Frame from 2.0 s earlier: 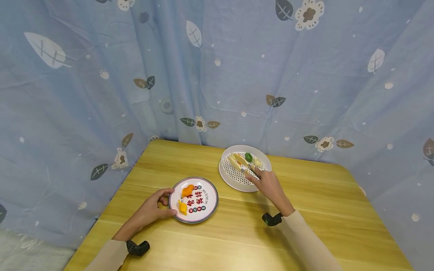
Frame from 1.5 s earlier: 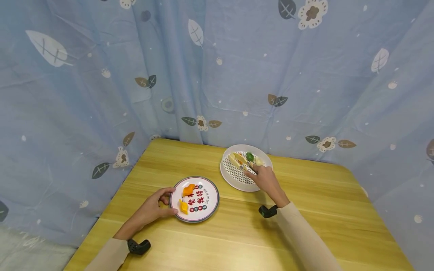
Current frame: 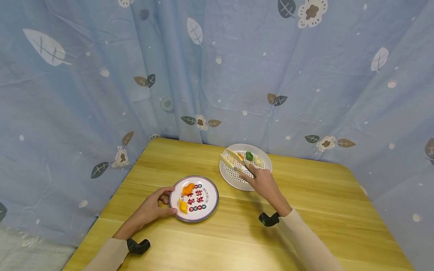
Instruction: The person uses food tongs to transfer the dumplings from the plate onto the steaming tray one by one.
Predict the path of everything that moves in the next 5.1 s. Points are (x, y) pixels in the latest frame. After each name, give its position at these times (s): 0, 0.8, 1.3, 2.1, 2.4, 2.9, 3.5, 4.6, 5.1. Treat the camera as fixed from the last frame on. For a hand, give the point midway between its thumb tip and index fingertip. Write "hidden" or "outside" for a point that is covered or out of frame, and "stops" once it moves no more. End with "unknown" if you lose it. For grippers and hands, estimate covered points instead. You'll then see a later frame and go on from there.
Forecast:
yellow-tipped food tongs: (239, 166) (224, 183) (216, 195) (208, 195) (208, 196) (211, 195) (218, 192) (243, 179) (247, 176)
orange dumpling: (188, 189) (188, 189) (188, 189) (188, 189) (188, 188) (192, 186) (199, 182) (224, 164) (232, 163)
right hand: (241, 170) (228, 189) (219, 200) (213, 200) (213, 200) (215, 199) (223, 199) (246, 184) (252, 181)

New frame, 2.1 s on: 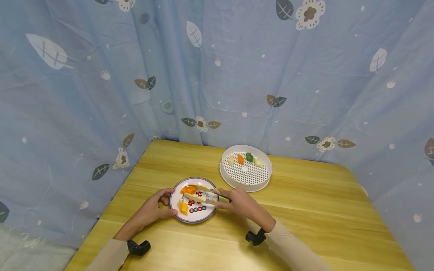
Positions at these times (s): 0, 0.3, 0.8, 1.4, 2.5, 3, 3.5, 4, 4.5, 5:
yellow-tipped food tongs: (208, 196) (208, 197) (211, 196) (218, 193) (243, 180) (247, 177) (246, 176) (246, 176) (246, 174) (241, 181)
orange dumpling: (189, 190) (189, 190) (192, 187) (199, 183) (224, 166) (232, 164) (232, 166) stops
right hand: (213, 201) (213, 202) (215, 200) (223, 200) (246, 185) (252, 182) (249, 180) (249, 180) (250, 179) (243, 186)

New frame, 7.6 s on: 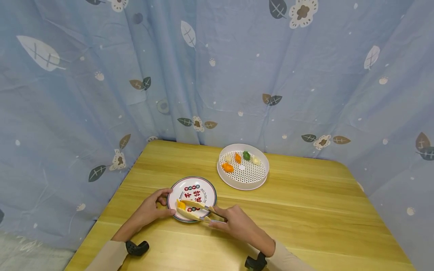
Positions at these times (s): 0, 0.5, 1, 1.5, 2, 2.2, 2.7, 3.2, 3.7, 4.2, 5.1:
yellow-tipped food tongs: (205, 214) (208, 210) (217, 203) (227, 196) (241, 188) (247, 184) (256, 181) (256, 178) stops
yellow dumpling: (182, 205) (185, 200) (194, 192) (204, 182) (220, 173) (225, 167) (239, 166) stops
right hand: (207, 219) (211, 214) (219, 207) (228, 200) (243, 194) (250, 190) (258, 186) (258, 181) (258, 185) (259, 186) (256, 182)

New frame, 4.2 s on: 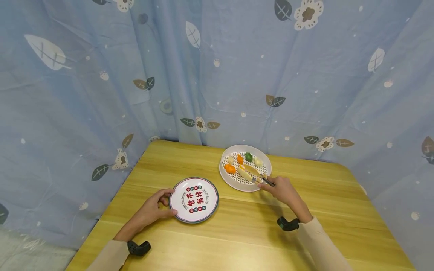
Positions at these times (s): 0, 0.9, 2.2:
yellow-tipped food tongs: (256, 178) (256, 179) (226, 206)
right hand: (262, 188) (258, 184) (230, 209)

